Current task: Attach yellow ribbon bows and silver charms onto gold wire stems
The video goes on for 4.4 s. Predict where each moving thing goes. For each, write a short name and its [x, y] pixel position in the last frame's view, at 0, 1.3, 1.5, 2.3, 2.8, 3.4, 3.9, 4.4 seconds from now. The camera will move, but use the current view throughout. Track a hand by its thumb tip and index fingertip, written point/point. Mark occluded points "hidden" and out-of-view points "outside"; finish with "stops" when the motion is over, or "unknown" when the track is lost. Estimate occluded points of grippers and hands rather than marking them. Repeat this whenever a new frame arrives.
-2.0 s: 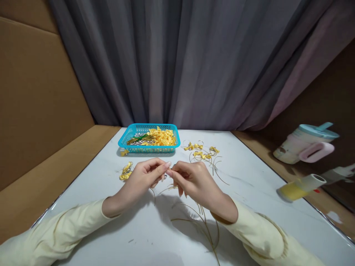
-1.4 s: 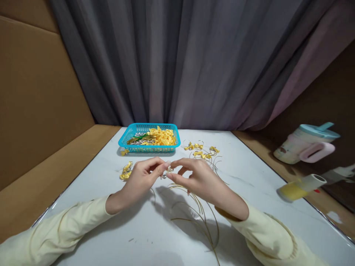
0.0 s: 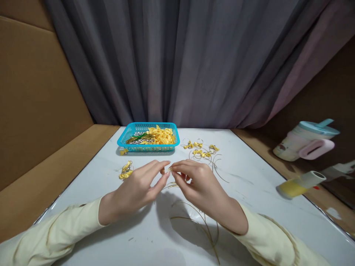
short gold wire: [169, 170] [173, 176] [171, 178] [173, 175] hidden hidden [164, 187] [173, 198]
left hand: [167, 174]/[172, 165] [171, 172]/[170, 181] [170, 174]/[169, 183] [171, 173]/[171, 183] [169, 169]/[169, 179] [169, 168]/[168, 178] [166, 171]/[163, 178] [165, 169]/[158, 179]
right hand: [175, 171]/[167, 175] [180, 173]/[180, 174] [181, 176]/[179, 180] [190, 178]/[178, 180] [181, 167]/[176, 173] [173, 180]/[165, 165] [173, 179]/[169, 188] [178, 185]/[174, 192]

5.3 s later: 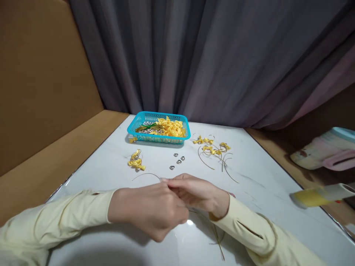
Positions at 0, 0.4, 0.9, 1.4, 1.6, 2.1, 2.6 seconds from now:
yellow bow with silver charm: [133, 140] [133, 140] [133, 140] [133, 139] [135, 140] [166, 174] [166, 186]
left hand: [175, 219]/[171, 225] [171, 219]/[173, 224] [187, 233]/[184, 216] [132, 139]/[131, 137] [139, 141]/[138, 141] [153, 176]/[163, 176] [154, 188]/[162, 194]

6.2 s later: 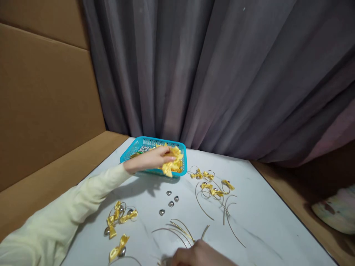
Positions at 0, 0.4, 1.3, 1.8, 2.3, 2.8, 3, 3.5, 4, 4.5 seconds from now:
yellow ribbon bow: [173, 155] [167, 206] [171, 208] [173, 228] [174, 233] [176, 224] [175, 226] [172, 202] [168, 198] [168, 198]
yellow ribbon bow: [168, 169] [156, 220] [154, 216] stops
left hand: [177, 159]/[174, 162] [167, 212]/[163, 218] [170, 199]/[171, 200] [169, 225]/[169, 227] [169, 235]/[165, 237] [171, 224]/[168, 226] [171, 221]/[166, 230] [172, 202]/[165, 210] [168, 185]/[164, 198] [168, 195]/[166, 191]
right hand: outside/[169, 264] [173, 209]/[171, 205] [176, 204]/[176, 207] [185, 230]/[187, 231] [182, 237]/[187, 240] [180, 226]/[189, 229] [179, 224]/[188, 231] [177, 199]/[180, 195] [173, 202]/[172, 198] [169, 199]/[176, 196]

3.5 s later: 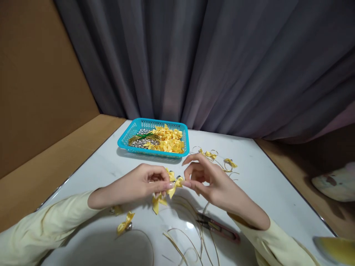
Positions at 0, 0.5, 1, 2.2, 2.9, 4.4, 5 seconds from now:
yellow ribbon bow: [175, 185] [171, 181] [171, 182] [174, 192] [171, 195] hidden hidden
yellow ribbon bow: hidden hidden hidden hidden [159, 183] [167, 197] [171, 197]
left hand: [175, 185]/[168, 193] [170, 168]/[166, 182] [171, 178]/[169, 174] [167, 172]/[169, 175] [157, 182]/[152, 189] [164, 195]/[163, 202] [170, 203]/[166, 202]
right hand: [181, 182]/[184, 178] [177, 184]/[175, 181] [172, 183]/[179, 179] [175, 193]/[184, 191] [172, 193]/[167, 188] [175, 201]/[176, 206] [176, 198]/[186, 194]

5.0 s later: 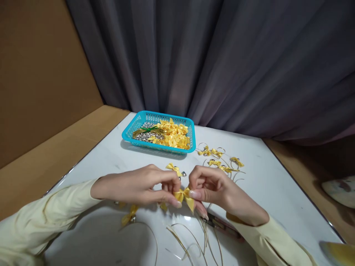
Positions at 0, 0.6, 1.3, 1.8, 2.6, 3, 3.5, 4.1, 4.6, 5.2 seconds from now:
yellow ribbon bow: [185, 197] [181, 204] [178, 200] [179, 201] [180, 189] [183, 194] stops
yellow ribbon bow: [164, 205] [164, 205] [164, 205] [164, 205] [164, 205] [162, 206] [169, 189] [172, 190] [170, 184] [178, 193]
left hand: [179, 202]/[174, 200] [179, 203]/[170, 210] [181, 188]/[173, 195] [178, 187]/[170, 194] [167, 195]/[158, 197] [171, 194]/[169, 201] [176, 178]/[171, 180] [179, 177]/[174, 179] [173, 179]/[177, 175] [173, 193]/[173, 190]
right hand: [188, 198]/[198, 194] [181, 209]/[195, 211] [181, 197]/[189, 201] [179, 197]/[191, 198] [186, 183]/[184, 183] [180, 182]/[179, 187] [180, 179]/[182, 189] [184, 181]/[185, 192] [172, 203]/[162, 195] [179, 193]/[183, 193]

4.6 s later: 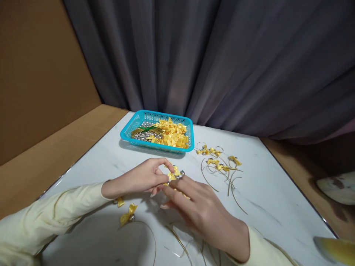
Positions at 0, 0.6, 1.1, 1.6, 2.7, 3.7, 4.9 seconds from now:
yellow ribbon bow: [169, 184] [176, 192] [174, 200] [174, 204] [176, 210] [178, 195] [181, 196]
left hand: [172, 179]/[175, 174] [171, 192]/[172, 189] [170, 198]/[168, 201] [171, 207]/[172, 212] [172, 205]/[168, 211] [170, 218]/[177, 211] [177, 198]/[177, 198]
right hand: [171, 201]/[161, 194] [177, 192]/[181, 192] [179, 197]/[182, 198] [178, 207]/[186, 206] [180, 210]/[193, 212] [183, 208]/[194, 207] [187, 250]/[185, 260]

